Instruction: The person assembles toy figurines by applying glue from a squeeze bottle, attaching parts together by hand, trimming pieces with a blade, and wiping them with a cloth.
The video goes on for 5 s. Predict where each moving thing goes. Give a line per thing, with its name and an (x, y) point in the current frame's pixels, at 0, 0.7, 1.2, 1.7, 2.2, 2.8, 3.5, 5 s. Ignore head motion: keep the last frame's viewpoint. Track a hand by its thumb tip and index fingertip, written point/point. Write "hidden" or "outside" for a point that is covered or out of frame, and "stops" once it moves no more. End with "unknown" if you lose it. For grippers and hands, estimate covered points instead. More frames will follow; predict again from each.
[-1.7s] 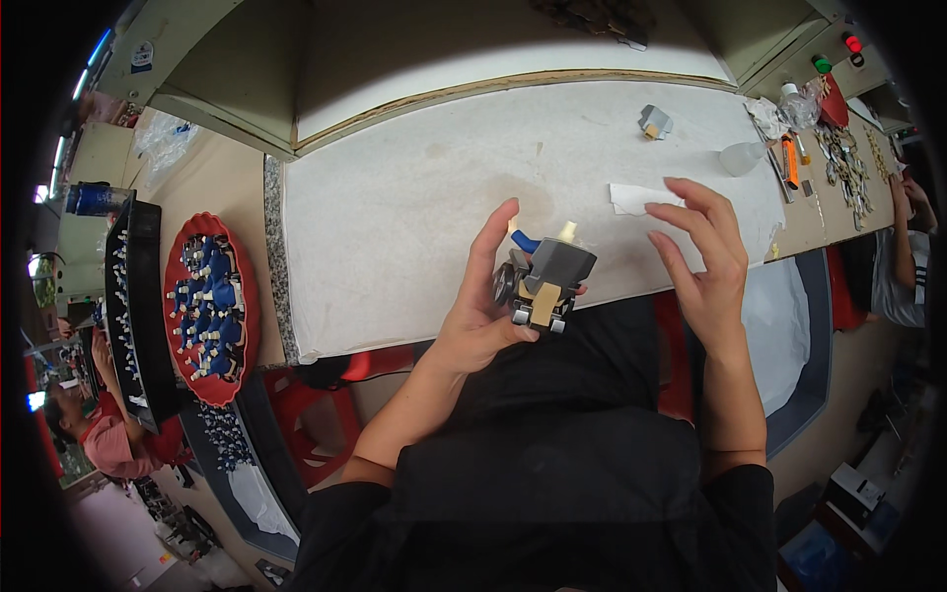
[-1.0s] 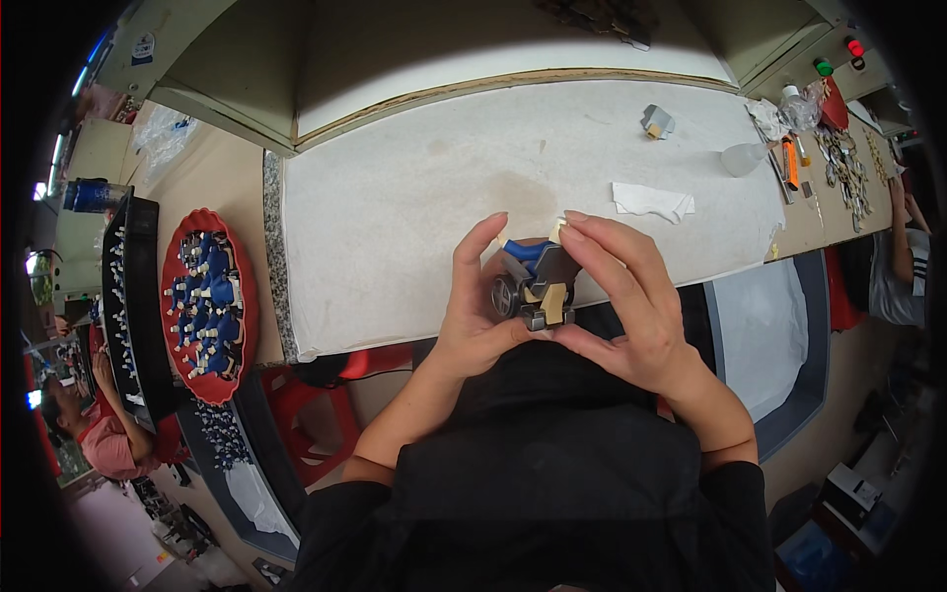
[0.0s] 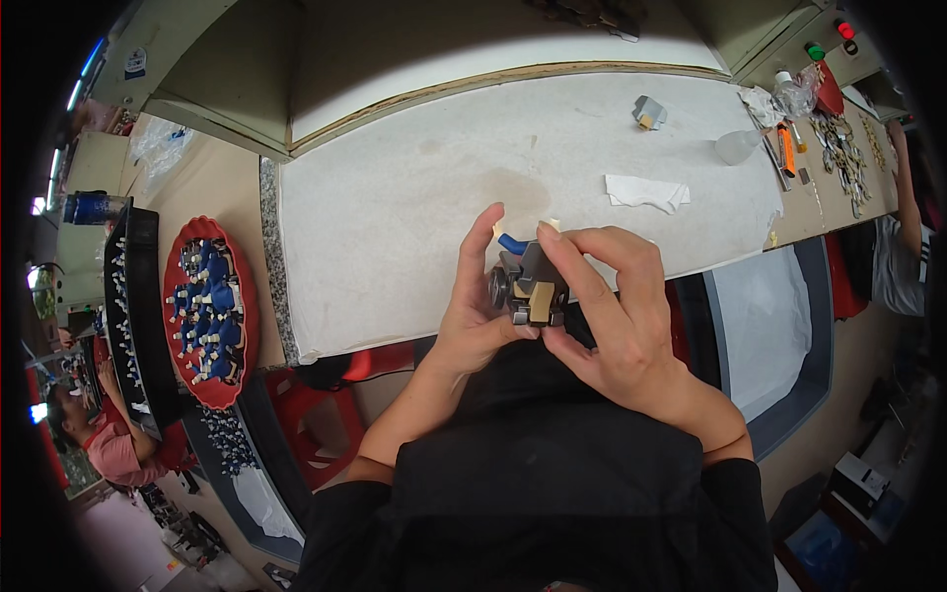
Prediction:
toy wheelchair figurine: (530, 278) (553, 296) (585, 387) (748, 286) hidden hidden hidden hidden
gray and tan plastic toy part: (648, 112) (648, 112) (648, 112) (648, 112) (648, 112) (634, 118) (557, 237) (587, 288)
black craft knife: (768, 147) (768, 147) (768, 147) (768, 147) (768, 147) (768, 147) (787, 146) (638, 287)
left hand: (543, 331)/(482, 204) (545, 345)/(551, 232) (553, 427)/(606, 341) (557, 272)/(567, 211) (521, 261)/(530, 230) (626, 127)/(646, 109) (545, 251)/(562, 203) (598, 301)/(614, 277)
right hand: (559, 314)/(551, 235) (574, 323)/(557, 265) (590, 417)/(607, 373) (748, 279)/(752, 280) (722, 214)/(722, 212) (786, 271)/(789, 261) (790, 165)/(792, 144) (585, 316)/(630, 287)

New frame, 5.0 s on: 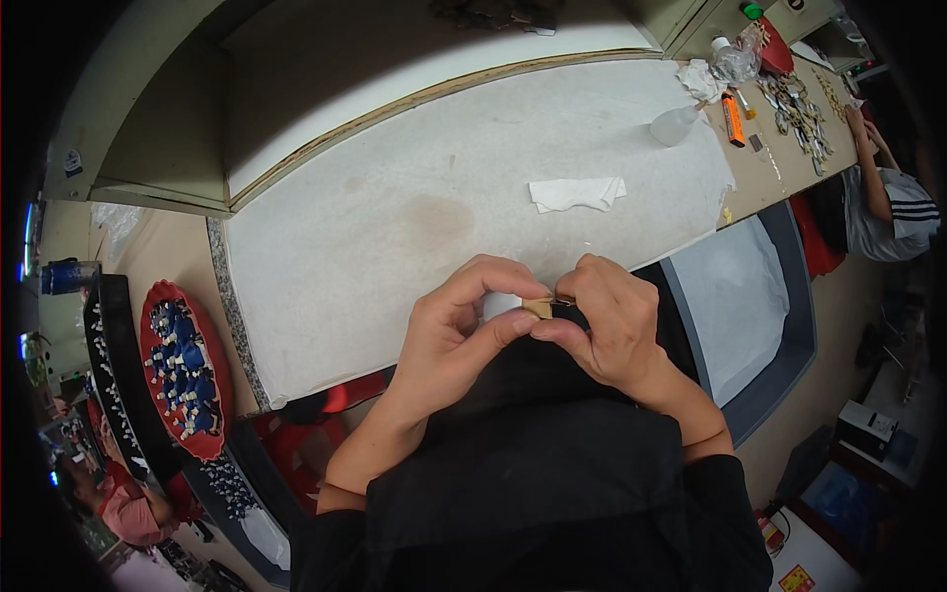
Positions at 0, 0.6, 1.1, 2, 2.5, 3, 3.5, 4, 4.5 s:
gray and tan plastic toy part: (515, 308) (518, 312) (519, 316) (521, 321) (487, 291) (457, 254) (485, 235) stops
black craft knife: (567, 300) (570, 306) (567, 317) (570, 336) (632, 195) (647, 161) (657, 162) stops
small gray and red sandpaper piece: (755, 142) (755, 142) (755, 142) (755, 142) (755, 142) (755, 142) (760, 148) (518, 242) (564, 193)
left hand: (528, 320)/(540, 294) (527, 324)/(539, 302) (533, 327)/(542, 306) (536, 332)/(544, 311) (512, 299)/(513, 279) (485, 261)/(463, 213) (506, 240)/(497, 208) stops
right hand: (517, 336)/(564, 298) (525, 331)/(576, 308) (524, 338)/(575, 315) (525, 352)/(571, 325) (606, 201)/(629, 196) (664, 165)/(666, 147) (769, 140)/(768, 122) (534, 241)/(533, 226) (565, 192)/(566, 189)

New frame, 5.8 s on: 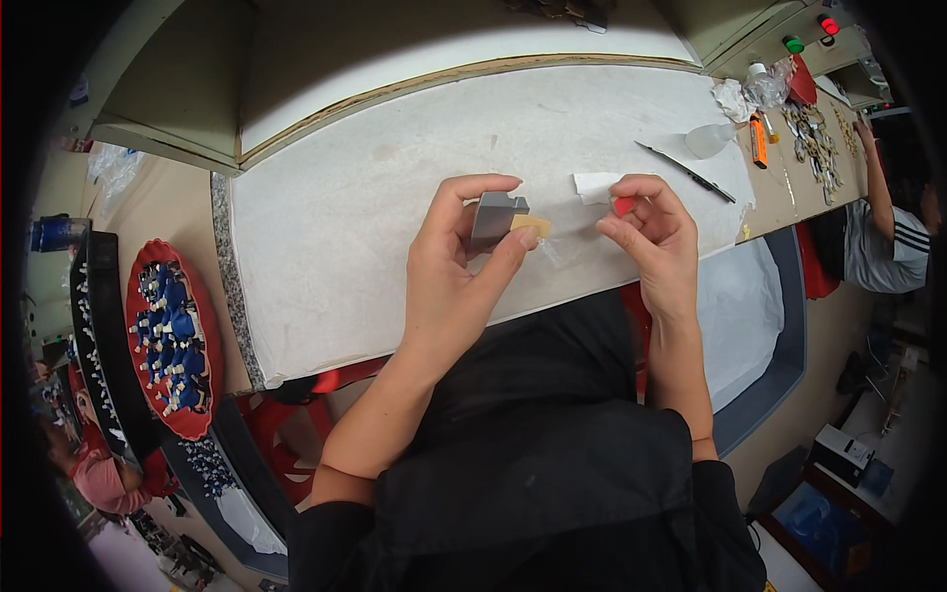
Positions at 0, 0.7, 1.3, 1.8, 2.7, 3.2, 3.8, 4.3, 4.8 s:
small gray and red sandpaper piece: (623, 206) (590, 212) (531, 217) (555, 217) (548, 211) (544, 214) (542, 215) (548, 184) (538, 211)
left hand: (527, 234)/(509, 184) (511, 214)/(510, 158) (505, 214)/(511, 167) (518, 220)/(519, 179) (520, 218)/(522, 190) (517, 215)/(526, 190) (518, 216)/(524, 189) (521, 220)/(527, 188) (528, 226)/(526, 191)
right hand: (608, 220)/(608, 187) (594, 219)/(592, 206) (557, 218)/(552, 209) (568, 225)/(570, 213) (558, 228)/(556, 212) (558, 224)/(552, 200) (556, 225)/(553, 202) (560, 196)/(564, 181) (547, 217)/(559, 200)

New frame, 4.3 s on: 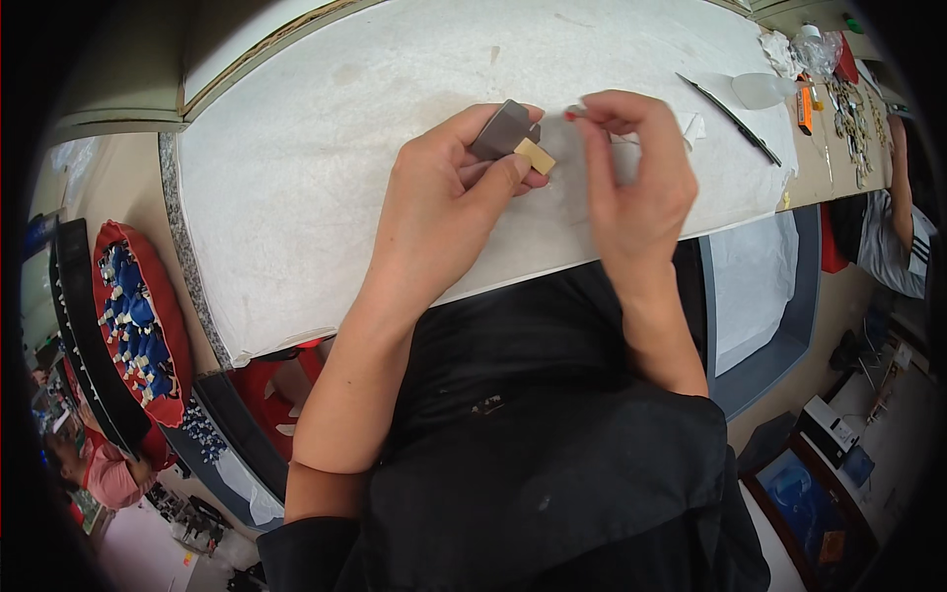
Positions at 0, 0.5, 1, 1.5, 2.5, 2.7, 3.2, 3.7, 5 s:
small gray and red sandpaper piece: (574, 112) (556, 147) (554, 163) (567, 147) (582, 148) (579, 149) (554, 163) (533, 173) (547, 162)
left hand: (528, 158)/(536, 117) (536, 166)/(534, 120) (535, 156)/(537, 122) (532, 149)/(537, 125) (515, 126)/(536, 114) (518, 133)/(536, 114) (525, 140)/(537, 113) (525, 137)/(537, 117) (524, 131)/(528, 114)
right hand: (580, 129)/(589, 110) (563, 155)/(581, 135) (568, 166)/(585, 151) (567, 159)/(584, 152) (585, 161)/(605, 135) (583, 161)/(603, 135) (570, 166)/(577, 155) (567, 172)/(572, 169) (567, 175)/(579, 169)

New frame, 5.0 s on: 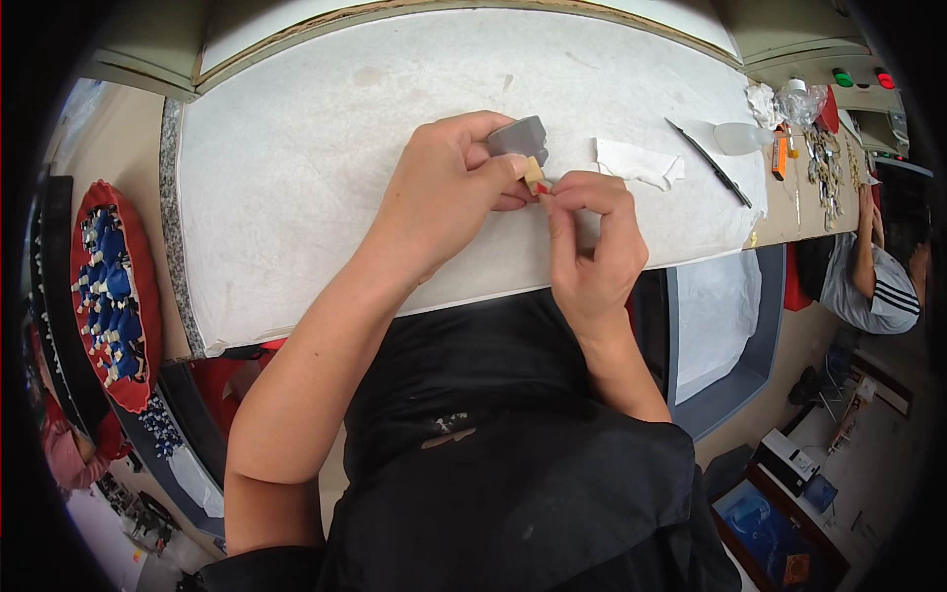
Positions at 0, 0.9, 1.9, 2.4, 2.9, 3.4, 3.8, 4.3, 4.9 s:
gray and tan plastic toy part: (521, 147) (506, 148) (483, 154) (479, 156) (487, 158) (489, 161) (490, 154) (490, 154) (492, 162)
small gray and red sandpaper piece: (542, 188) (749, 214) (595, 197) (541, 195) (508, 187) (526, 187) stops
left hand: (524, 158)/(528, 143) (514, 164)/(519, 138) (502, 167)/(507, 140) (492, 167)/(504, 145) (498, 167)/(507, 145) (498, 170)/(511, 153) stops
right hand: (557, 202)/(571, 198) (747, 220)/(762, 213) (583, 202)/(598, 173) (540, 205)/(546, 189) (523, 194)/(529, 185) (534, 199)/(546, 191) (530, 194)/(542, 189) (528, 197)/(540, 189) (527, 201)/(539, 192)

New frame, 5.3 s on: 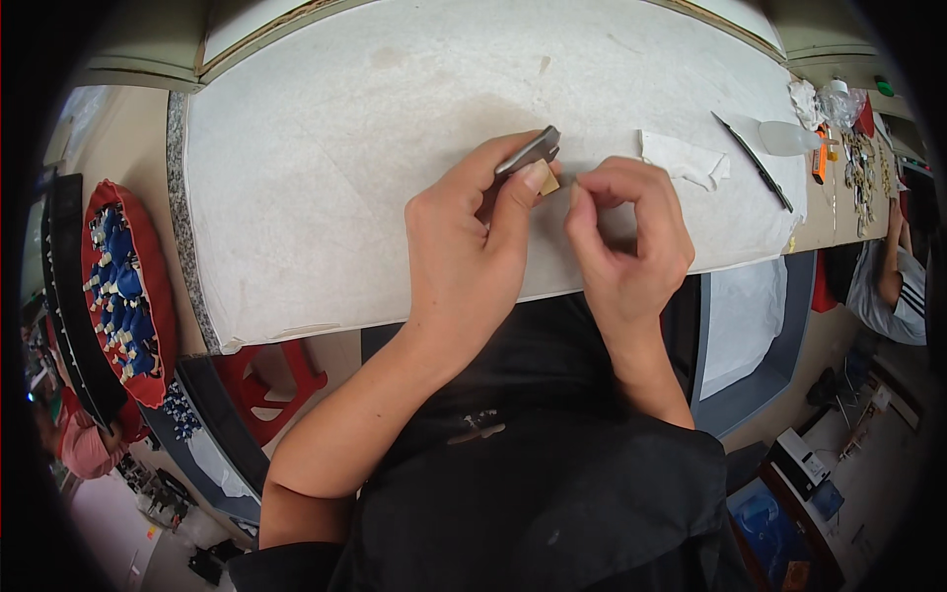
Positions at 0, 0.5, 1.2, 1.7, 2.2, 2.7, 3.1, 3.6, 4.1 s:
gray and tan plastic toy part: (531, 155) (533, 160) (508, 157) (581, 97) (598, 139) (610, 157) (606, 150) (624, 152) (658, 191)
black craft knife: (756, 161) (756, 161) (756, 161) (756, 161) (756, 161) (756, 161) (763, 167) (767, 200) (670, 263)
small gray and red sandpaper piece: (570, 181) (568, 186) (646, 165) hidden hidden hidden hidden hidden hidden
left hand: (542, 169)/(542, 143) (538, 170)/(542, 142) (525, 165)/(536, 138) (583, 115)/(573, 94) (592, 158)/(588, 135) (601, 176)/(594, 146) (597, 170)/(595, 140) (618, 176)/(613, 145) (648, 214)/(647, 186)
right hand: (573, 189)/(591, 179) (570, 191)/(584, 184) (646, 180)/(666, 170) (834, 189)/(833, 188) (609, 210)/(581, 216) (619, 222)/(597, 215) (767, 172)/(775, 146) (766, 203)/(769, 158) (658, 267)/(684, 263)

